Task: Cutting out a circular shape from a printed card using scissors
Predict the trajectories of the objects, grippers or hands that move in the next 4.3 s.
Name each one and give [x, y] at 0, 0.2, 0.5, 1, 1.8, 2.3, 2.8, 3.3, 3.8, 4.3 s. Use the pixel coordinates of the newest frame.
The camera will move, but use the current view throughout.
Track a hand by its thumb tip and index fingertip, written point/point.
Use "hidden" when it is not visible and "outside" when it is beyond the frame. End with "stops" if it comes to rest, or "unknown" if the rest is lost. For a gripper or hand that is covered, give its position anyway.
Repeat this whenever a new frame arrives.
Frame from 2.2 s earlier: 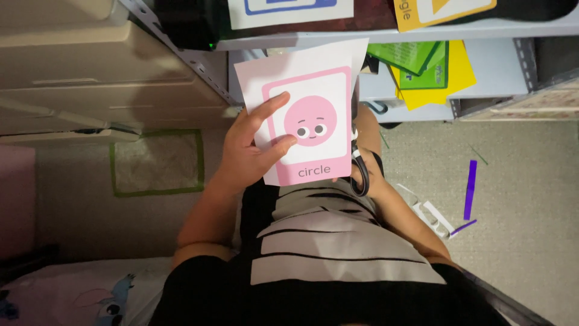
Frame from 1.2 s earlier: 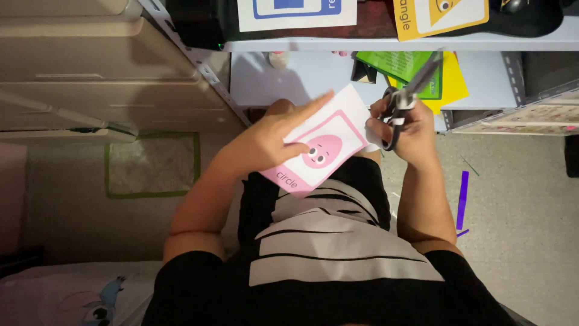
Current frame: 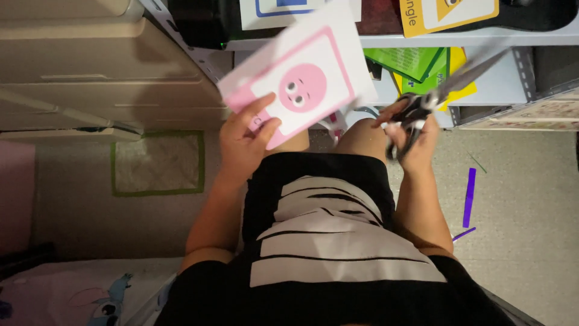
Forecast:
pink circle flashcard: [299, 83] [287, 70] [294, 73] [295, 88] [309, 96] [312, 98] [313, 100] stops
black and white scissors: [427, 102] [372, 132] [340, 137] [358, 119] [366, 116] stops
left hand: [278, 124]/[270, 104] [271, 113]/[257, 92] [279, 121]/[262, 101] [284, 135]/[267, 117] [297, 145]/[281, 128] [305, 150]/[291, 134] stops
right hand: [384, 126]/[384, 110] [352, 161]/[347, 142] [331, 169]/[323, 153] [352, 156]/[333, 144] [366, 153]/[342, 133] [366, 152]/[342, 130] [363, 154]/[341, 132] [360, 155]/[338, 135] [365, 153]/[341, 132] [367, 152]/[343, 132]

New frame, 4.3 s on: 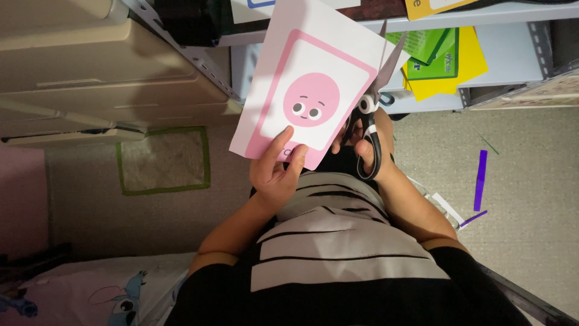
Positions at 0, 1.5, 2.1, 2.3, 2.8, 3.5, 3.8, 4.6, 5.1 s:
pink circle flashcard: [309, 94] [303, 87] [297, 85] [295, 84] [291, 82] [281, 76] [277, 72] stops
black and white scissors: [368, 105] [364, 106] [361, 109] [359, 110] [356, 114] [350, 119] [348, 120] [344, 124] [343, 125]
left hand: [306, 147]/[289, 131] [291, 142]/[269, 122] [281, 137]/[261, 117] [281, 136]/[259, 116] [276, 132]/[251, 109] [270, 123]/[238, 100] [265, 120]/[238, 97] [261, 118]/[238, 96] [261, 117]/[237, 95]
right hand: [368, 144]/[342, 124] [361, 148]/[335, 149] [360, 145]/[338, 147] [358, 146]/[337, 147] [357, 147]/[341, 153] [353, 153]/[341, 154] [350, 155]/[337, 157] [348, 159]/[337, 159] [348, 159]/[336, 161]

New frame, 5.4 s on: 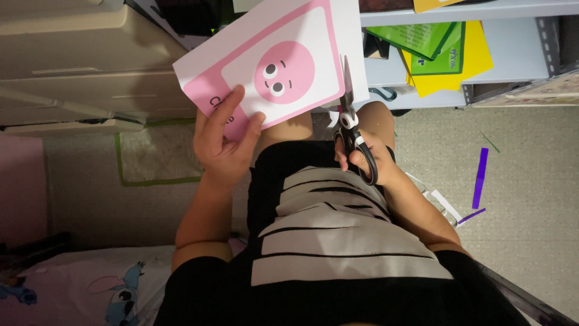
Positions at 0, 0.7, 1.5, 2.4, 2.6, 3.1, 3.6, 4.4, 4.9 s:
pink circle flashcard: [280, 68] [280, 68] [280, 68] [280, 67] [280, 67] [279, 68] [281, 69] [293, 79] [303, 90]
black and white scissors: [348, 120] [348, 122] [348, 125] [347, 124] [347, 123] [345, 124] [345, 124] [350, 121] [357, 132]
left hand: [264, 111]/[241, 88] [262, 112]/[239, 89] [260, 111]/[239, 89] [260, 112]/[239, 87] [260, 112]/[239, 88] [260, 112]/[238, 88] [262, 113]/[241, 89] [269, 123]/[251, 99] [277, 131]/[263, 105]
right hand: [352, 155]/[340, 157] [353, 159]/[340, 157] [352, 161]/[339, 160] [350, 160]/[337, 158] [350, 159]/[337, 159] [349, 158]/[337, 160] [344, 157]/[337, 163] [338, 152]/[335, 159] [343, 150]/[335, 156]

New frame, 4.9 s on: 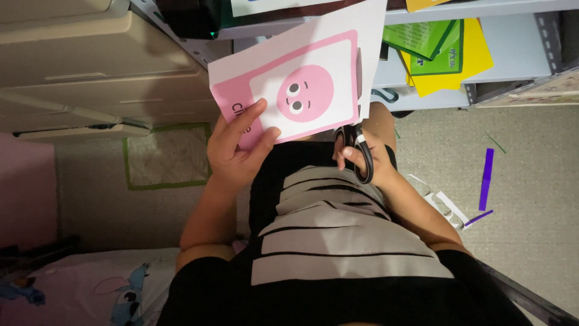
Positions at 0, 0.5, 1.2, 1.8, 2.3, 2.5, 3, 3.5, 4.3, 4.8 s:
pink circle flashcard: [300, 88] [300, 88] [309, 94] [300, 81] [316, 74] [301, 71] [256, 64] [270, 80] [279, 90] [280, 94]
black and white scissors: [356, 129] [355, 130] [361, 137] [362, 110] [343, 106] [339, 117] [348, 123] [346, 119] [350, 117] [354, 112]
left hand: [276, 128]/[262, 102] [277, 128]/[263, 101] [284, 133]/[272, 106] [261, 108]/[246, 92] [290, 101]/[283, 75] [293, 99]/[285, 65] [306, 114]/[268, 81] [316, 124]/[279, 97] [320, 136]/[277, 107] [321, 136]/[282, 112]
right hand: [342, 148]/[335, 154] [340, 147]/[336, 156] [345, 143]/[338, 150] [345, 138]/[341, 143] [327, 134]/[328, 133] [325, 143]/[326, 140] [339, 156]/[342, 160] [338, 159]/[322, 146] [330, 162]/[318, 136] [342, 160]/[328, 150]

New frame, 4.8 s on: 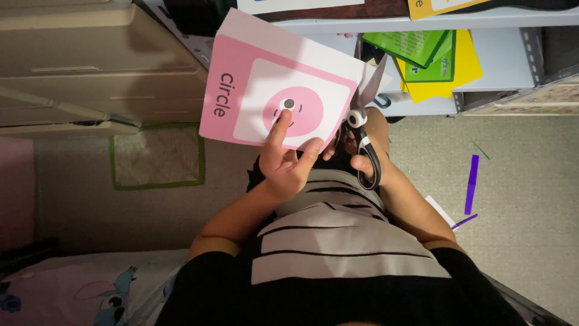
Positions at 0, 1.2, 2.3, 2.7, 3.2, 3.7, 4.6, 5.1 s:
pink circle flashcard: [284, 98] [289, 102] [292, 104] [292, 105] [294, 104] [293, 106] [286, 103] [281, 93]
left hand: [323, 141]/[286, 116] [323, 145]/[290, 119] [322, 146]/[290, 121] [324, 146]/[291, 120] [323, 147]/[292, 121] [324, 147]/[292, 121] [316, 144]/[287, 120] [302, 133]/[276, 111]
right hand: [344, 165]/[330, 154] [343, 156]/[338, 158] [398, 190]/[386, 188] [403, 200]/[390, 198] [403, 205]/[389, 202] [364, 161]/[349, 162] [352, 154]/[339, 154] [356, 156]/[344, 155]

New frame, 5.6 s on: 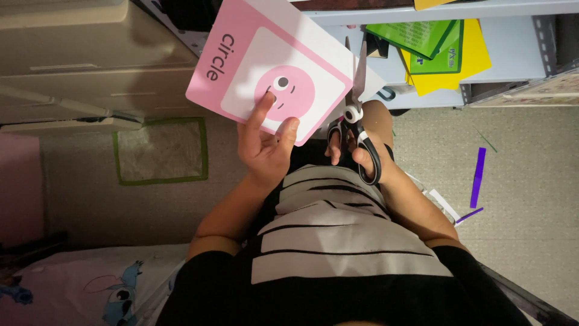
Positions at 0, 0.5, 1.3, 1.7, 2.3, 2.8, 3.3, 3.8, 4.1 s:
pink circle flashcard: [274, 80] [277, 81] [273, 76] [272, 71] [270, 66] [268, 61] [267, 57] stops
black and white scissors: [353, 114] [354, 113] [353, 115] [351, 117] [348, 120] [345, 123] [342, 126] stops
left hand: [295, 124]/[269, 101] [296, 125]/[272, 102] [290, 120]/[263, 96] [286, 117]/[259, 91] [285, 115]/[256, 85] [281, 109]/[252, 77] [273, 103]/[251, 71] stops
right hand: [358, 150]/[352, 153] [359, 151]/[341, 146] [357, 153]/[348, 156] [357, 153]/[354, 158] [353, 157]/[353, 161] [349, 160]/[339, 163] [350, 163]/[335, 163] stops

